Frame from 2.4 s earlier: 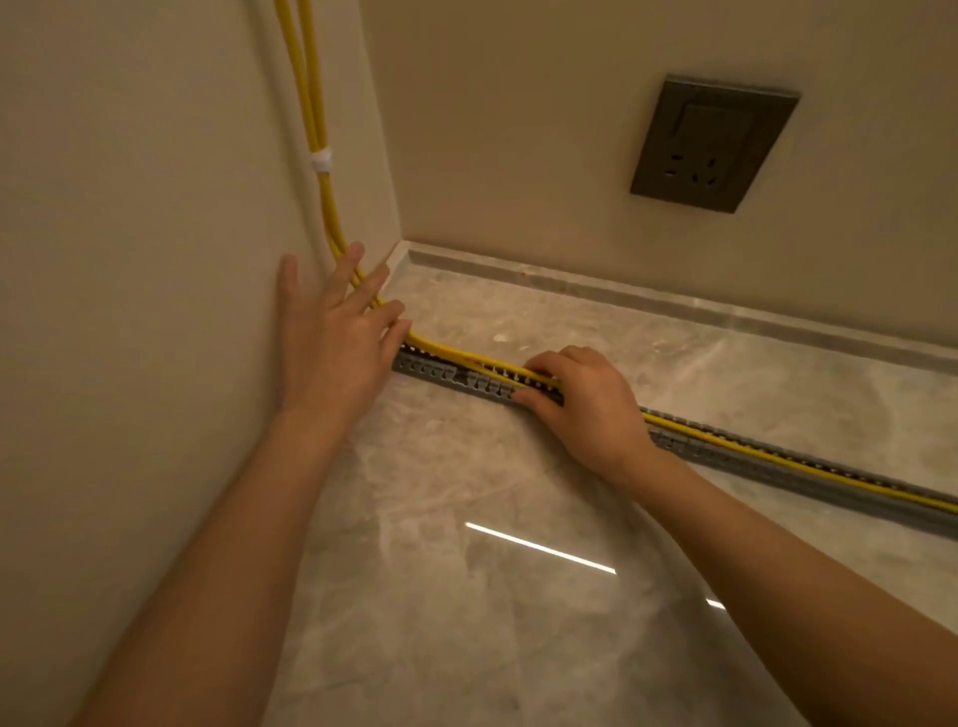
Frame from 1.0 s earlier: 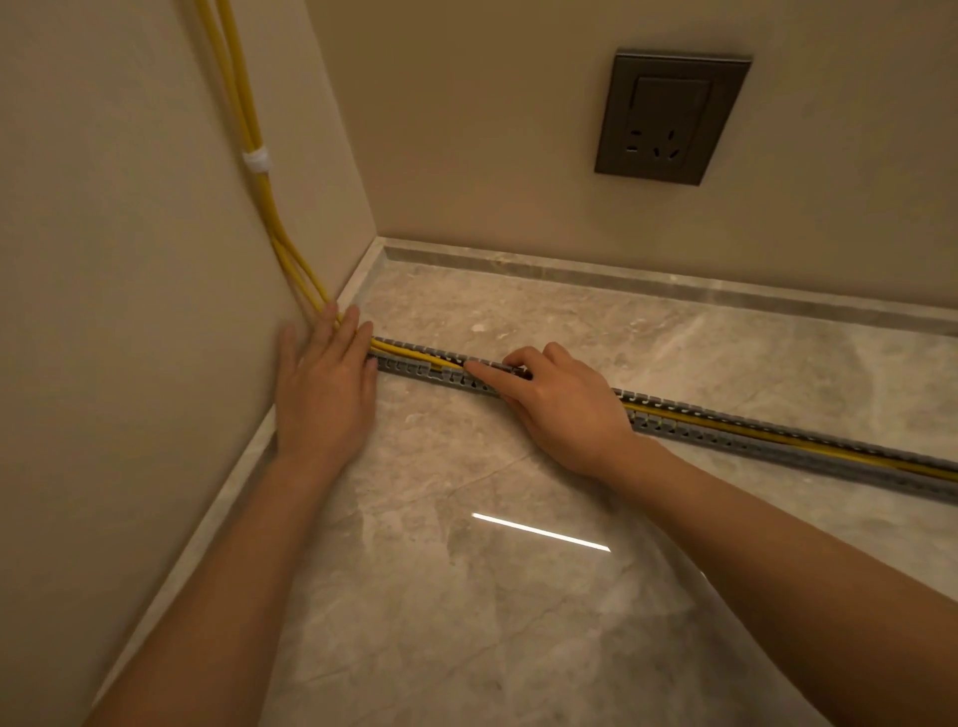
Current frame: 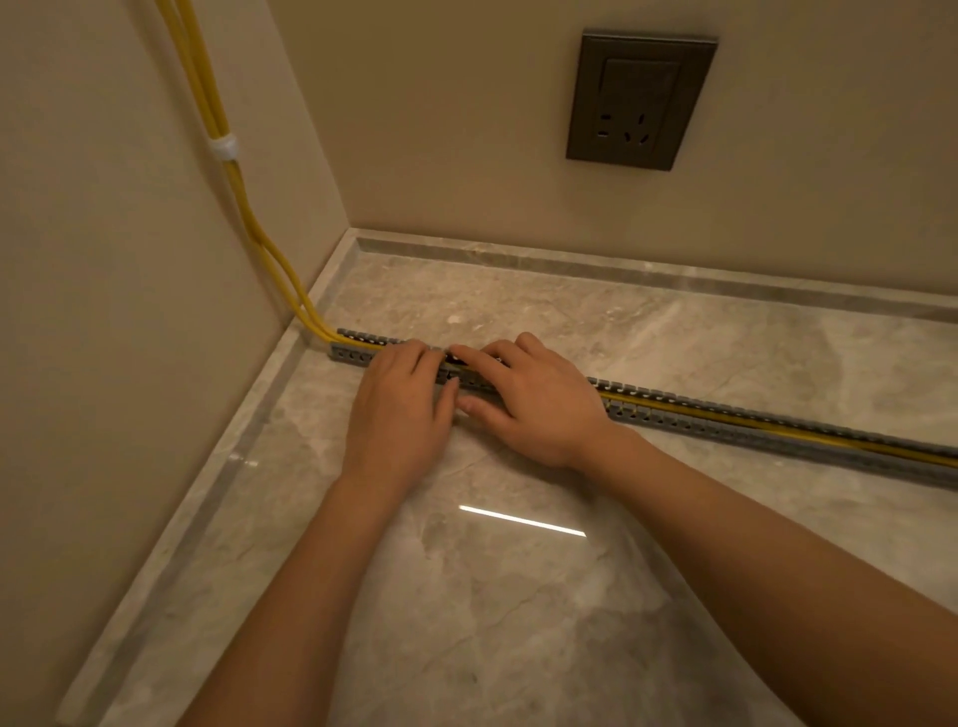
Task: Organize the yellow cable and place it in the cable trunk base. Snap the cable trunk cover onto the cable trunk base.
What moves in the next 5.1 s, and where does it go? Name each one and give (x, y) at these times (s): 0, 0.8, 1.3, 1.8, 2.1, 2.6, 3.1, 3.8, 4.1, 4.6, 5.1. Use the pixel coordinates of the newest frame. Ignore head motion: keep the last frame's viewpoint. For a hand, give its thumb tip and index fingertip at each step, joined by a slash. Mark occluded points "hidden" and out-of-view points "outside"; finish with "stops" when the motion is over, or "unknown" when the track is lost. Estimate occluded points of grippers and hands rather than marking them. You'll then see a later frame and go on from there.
yellow cable: (322, 331) (281, 258) stops
slotted grey cable trunk base: (674, 420) (743, 406) stops
smooth grey cable trunk cover: hidden outside outside outside outside outside (843, 592) (735, 417) (777, 422) (830, 455) (756, 449)
left hand: (452, 379)/(440, 363) (784, 598)/(758, 529) outside outside outside outside/(943, 676) (802, 595)/(772, 518) (645, 424)/(585, 396) (653, 407)/(629, 369) (612, 412)/(606, 374) (394, 366)/(390, 335)
right hand: (461, 393)/(454, 339) (767, 528)/(706, 477) outside outside outside outside (833, 578)/(809, 507) (791, 436)/(761, 372) (820, 449)/(795, 393) (612, 426)/(611, 372) (569, 406)/(555, 378)

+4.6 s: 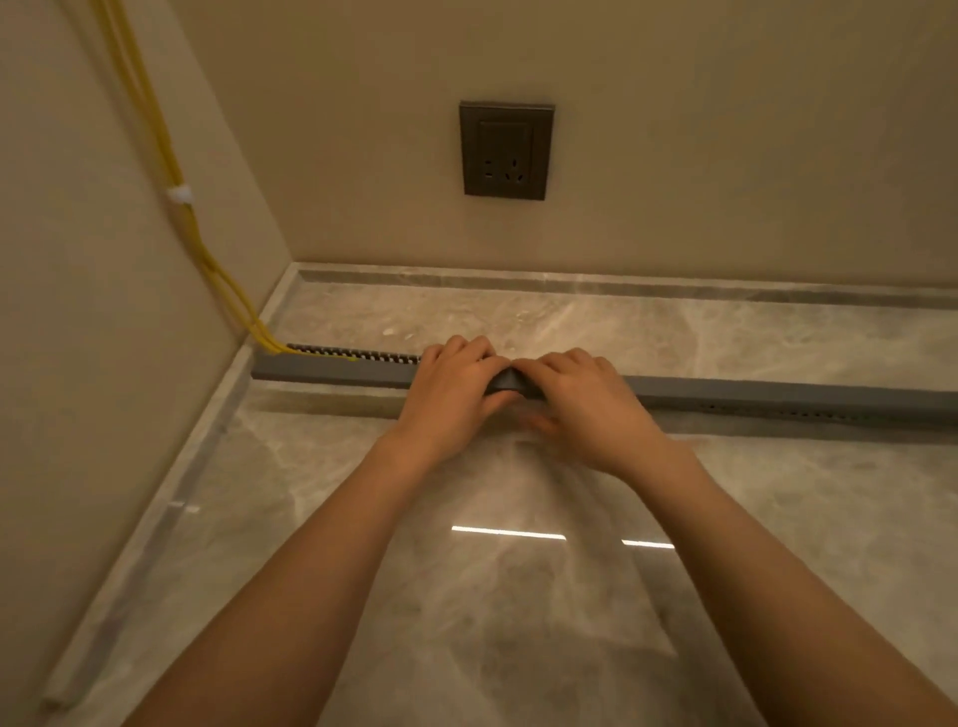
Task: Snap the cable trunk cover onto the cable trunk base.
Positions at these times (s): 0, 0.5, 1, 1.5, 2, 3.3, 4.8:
slotted grey cable trunk base: (718, 414) (718, 414) (718, 414) (718, 414) (540, 391) (558, 395) (548, 394)
smooth grey cable trunk cover: (659, 391) (602, 390) (593, 380) (550, 363) (506, 360) (518, 369) (490, 368)
left hand: (517, 388)/(512, 360) (337, 369)/(333, 346) (363, 379)/(354, 357) (360, 358)/(354, 335) (273, 369)/(273, 336) (286, 375)/(290, 332) (270, 372)/(281, 353)
right hand: (516, 397)/(513, 356) (483, 387)/(472, 367) (428, 384)/(414, 349) (385, 357)/(375, 330) (390, 351)/(383, 334) (392, 353)/(369, 338) (281, 355)/(267, 338)

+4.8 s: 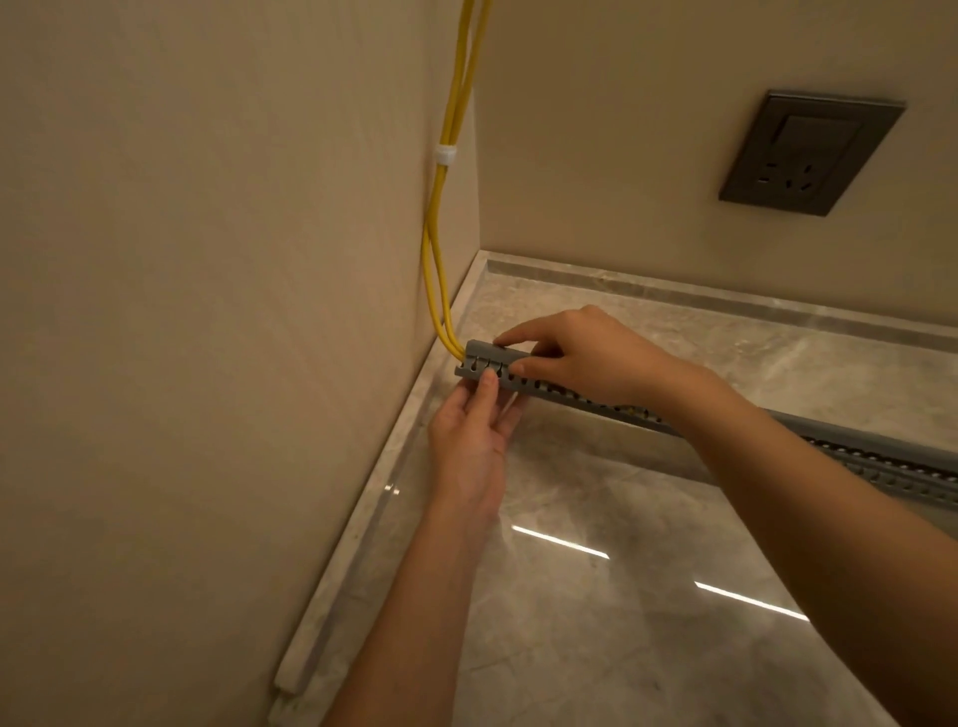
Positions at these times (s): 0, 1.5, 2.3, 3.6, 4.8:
slotted grey cable trunk base: (823, 457) (777, 438) (762, 439) (822, 462) (807, 459)
smooth grey cable trunk cover: (816, 429) (779, 409) (764, 411) (818, 429) (813, 435)
left hand: (490, 374)/(500, 354) (488, 362)/(500, 351) (456, 361)/(484, 359) (507, 363)/(504, 361) (519, 414)/(522, 380)
right hand: (510, 359)/(489, 336) (513, 367)/(520, 346) (511, 363)/(532, 361) (553, 413)/(551, 376) (555, 403)/(559, 378)

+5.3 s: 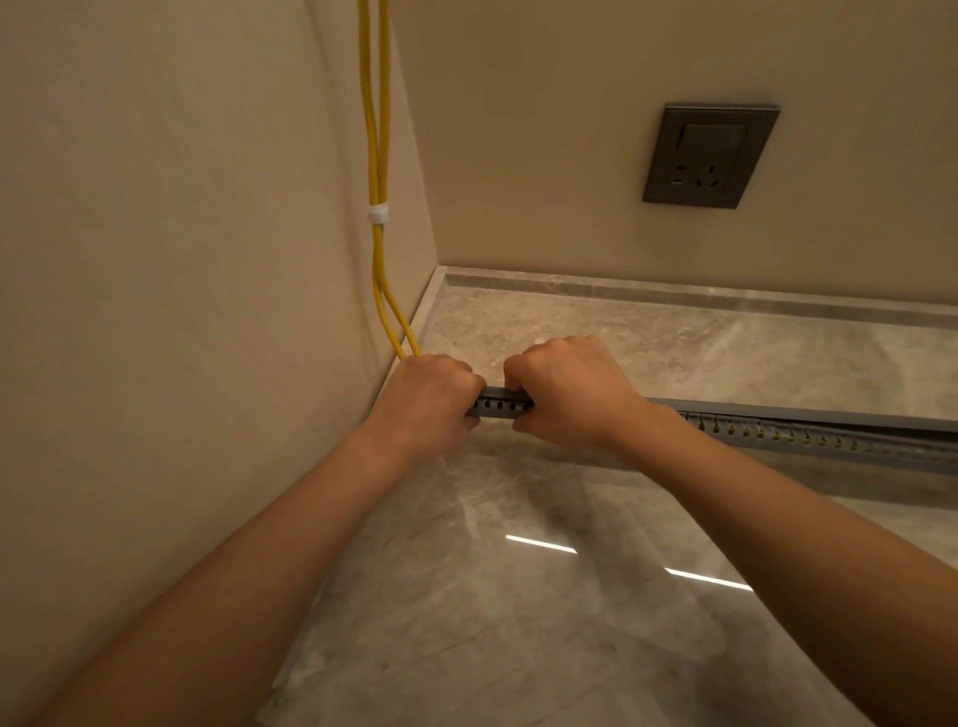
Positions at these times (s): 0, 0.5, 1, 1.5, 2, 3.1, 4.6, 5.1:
slotted grey cable trunk base: (741, 432) (749, 428) (757, 433) (760, 427) (745, 435) (852, 454) (802, 450) (845, 453)
smooth grey cable trunk cover: (741, 409) (749, 405) (757, 412) (760, 405) (745, 413) (855, 429) (804, 426) (847, 428)
left hand: (490, 394)/(485, 380) (514, 395)/(506, 370) (505, 405)/(505, 385) (506, 394)/(507, 384) (462, 422)/(464, 411) (609, 418)/(608, 394) (580, 403)/(574, 395) (579, 401)/(570, 395)
right hand: (510, 401)/(510, 385) (509, 398)/(512, 379) (531, 386)/(522, 384) (526, 384)/(527, 382) (546, 388)/(539, 380) (649, 431)/(652, 409) (595, 415)/(608, 409) (669, 431)/(665, 404)

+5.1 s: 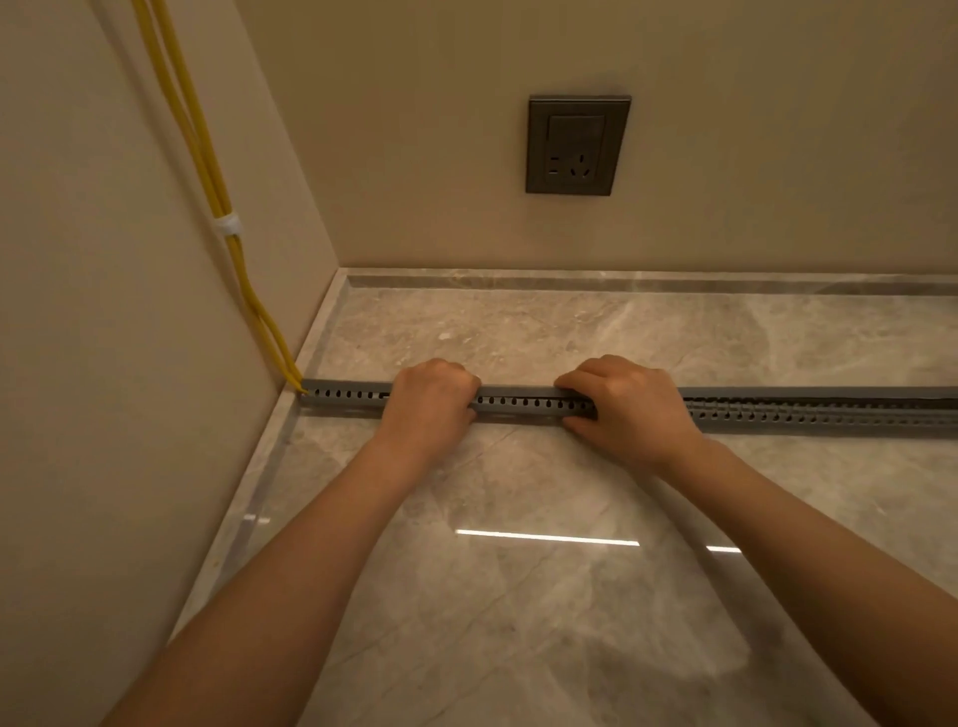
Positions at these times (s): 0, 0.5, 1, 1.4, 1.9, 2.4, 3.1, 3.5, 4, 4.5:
slotted grey cable trunk base: (711, 415) (710, 414) (777, 414) (782, 414) (780, 412) (777, 409) (688, 405) (699, 405) (699, 406) (727, 405)
smooth grey cable trunk cover: (711, 393) (711, 393) (777, 390) (781, 395) (780, 395) (780, 392) (688, 387) (695, 386) (693, 386) (724, 388)
left hand: (478, 393)/(471, 387) (515, 401)/(518, 397) (541, 393)/(538, 383) (545, 399)/(539, 386) (613, 417)/(609, 403) (602, 423)/(608, 410) (612, 431)/(606, 403) (656, 392)/(631, 376) (661, 399)/(649, 382) (672, 393)/(651, 375)
right hand: (564, 412)/(559, 387) (575, 418)/(573, 392) (643, 417)/(637, 381) (649, 423)/(643, 392) (644, 410)/(643, 388) (650, 413)/(649, 389) (712, 414)/(707, 390) (706, 396)/(696, 375) (708, 400)/(696, 375) (758, 418)/(747, 383)

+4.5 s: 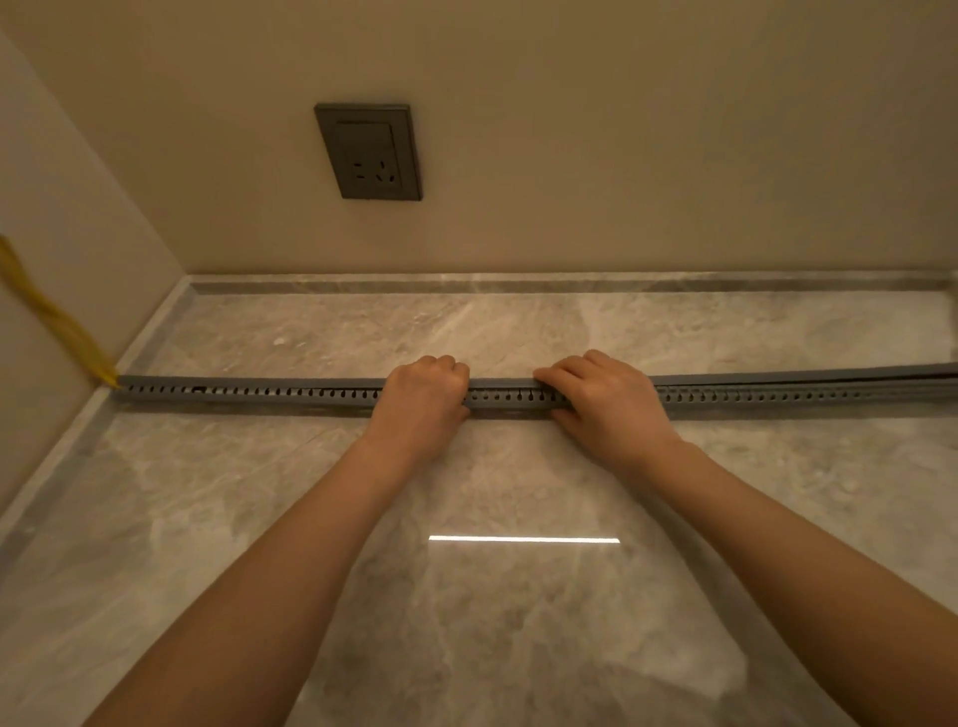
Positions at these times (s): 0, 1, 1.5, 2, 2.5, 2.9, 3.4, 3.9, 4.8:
slotted grey cable trunk base: (527, 400) (554, 398) (560, 402) (566, 400) (593, 400) (631, 397) (625, 395) (646, 396) (689, 396)
smooth grey cable trunk cover: (524, 384) (554, 380) (556, 384) (566, 380) (593, 383) (627, 379) (625, 378) (650, 380) (688, 380)
left hand: (472, 391)/(457, 374) (544, 389)/(530, 379) (558, 383)/(535, 374) (553, 385)/(533, 375) (589, 396)/(572, 379) (625, 377)/(608, 369) (624, 380)/(604, 369) (646, 392)/(623, 378) (677, 384)/(659, 370)
right hand: (560, 412)/(547, 378) (545, 393)/(552, 372) (565, 408)/(559, 378) (626, 407)/(626, 374) (616, 397)/(613, 365) (628, 396)/(620, 372) (684, 408)/(678, 374) (685, 418)/(687, 383) (751, 398)/(734, 363)

